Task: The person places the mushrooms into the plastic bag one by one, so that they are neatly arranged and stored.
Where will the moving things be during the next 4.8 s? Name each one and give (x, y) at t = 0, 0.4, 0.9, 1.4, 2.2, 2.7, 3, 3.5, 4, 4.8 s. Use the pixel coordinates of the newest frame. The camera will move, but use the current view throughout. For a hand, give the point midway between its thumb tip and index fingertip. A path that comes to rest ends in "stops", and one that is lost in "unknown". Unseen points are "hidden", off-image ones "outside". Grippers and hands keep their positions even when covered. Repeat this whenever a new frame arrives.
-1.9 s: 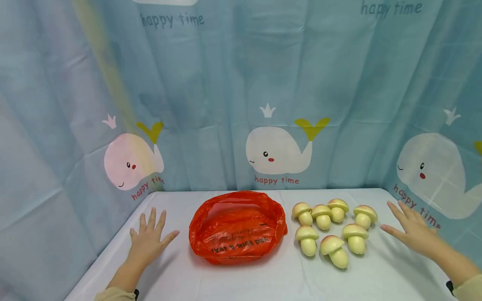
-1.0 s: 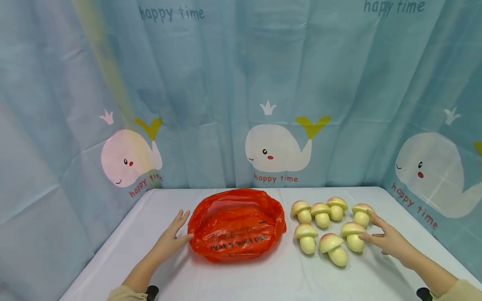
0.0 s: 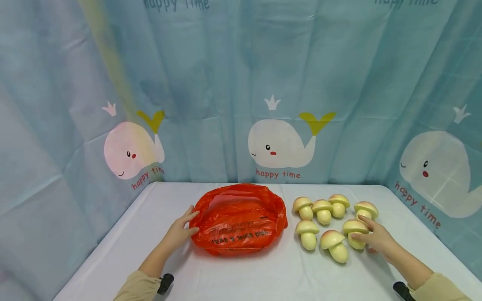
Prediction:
pale yellow toy mushroom: (356, 233) (356, 233) (359, 226) (355, 219) (339, 206) (330, 202) (322, 198) (304, 193) (290, 188) (270, 191)
right hand: (353, 226) (354, 227) (359, 222) (356, 218) (337, 206) (329, 201) (318, 200) (298, 196) (286, 191) (267, 194)

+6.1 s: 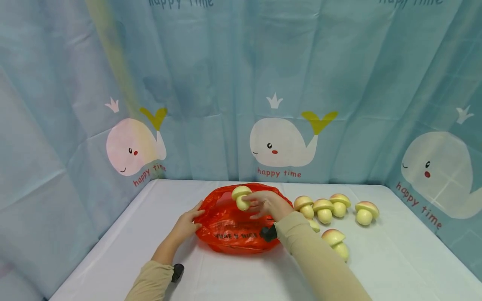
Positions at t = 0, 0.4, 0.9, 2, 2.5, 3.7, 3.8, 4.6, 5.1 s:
pale yellow toy mushroom: (242, 196) (235, 201) (227, 206) stops
right hand: (239, 201) (233, 207) (224, 210) (223, 210) (230, 206) (260, 189) (264, 189) (294, 190) (313, 201)

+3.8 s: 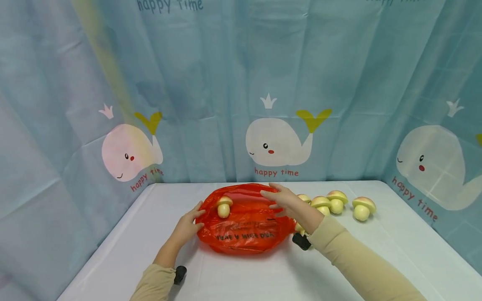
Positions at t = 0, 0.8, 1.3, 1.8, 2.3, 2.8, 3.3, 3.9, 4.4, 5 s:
pale yellow toy mushroom: (333, 242) (333, 242) (333, 242) (333, 242) (333, 242) (333, 242) (333, 242) (334, 240) (334, 230) (329, 216)
right hand: (261, 190) (291, 190) (310, 199) (322, 212) (324, 224) (323, 231) (325, 237) (326, 236) (329, 226) (327, 212)

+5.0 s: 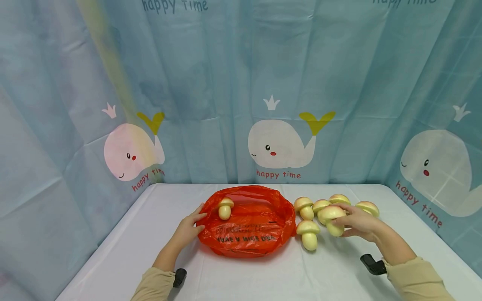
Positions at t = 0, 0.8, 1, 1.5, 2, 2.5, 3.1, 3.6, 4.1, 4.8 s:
pale yellow toy mushroom: (332, 220) (316, 208) (312, 206) (295, 203) (286, 202) (278, 201) (269, 199) (260, 201) (252, 203) (247, 203)
right hand: (330, 215) (310, 210) (305, 207) (290, 206) (280, 204) (272, 202) (264, 202) (254, 203) (247, 205) (245, 205)

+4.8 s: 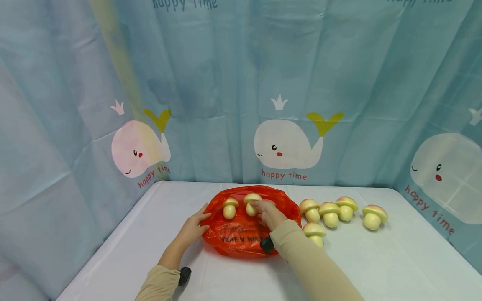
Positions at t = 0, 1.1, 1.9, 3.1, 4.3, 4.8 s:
right hand: (249, 206) (247, 208) (247, 209) (261, 200) (297, 199) (306, 218)

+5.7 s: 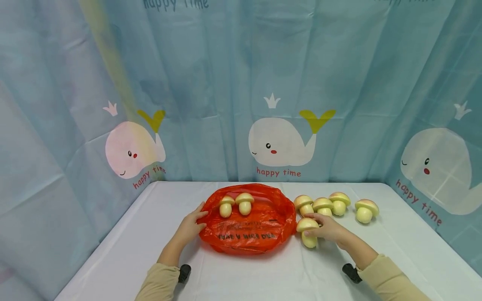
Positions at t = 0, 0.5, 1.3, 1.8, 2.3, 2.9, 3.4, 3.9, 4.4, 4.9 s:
pale yellow toy mushroom: (309, 232) (309, 232) (309, 218) (303, 203) (288, 195) (270, 194) (261, 200) stops
right hand: (301, 226) (301, 226) (306, 212) (299, 201) (281, 198) (265, 196) (256, 203) (258, 205) stops

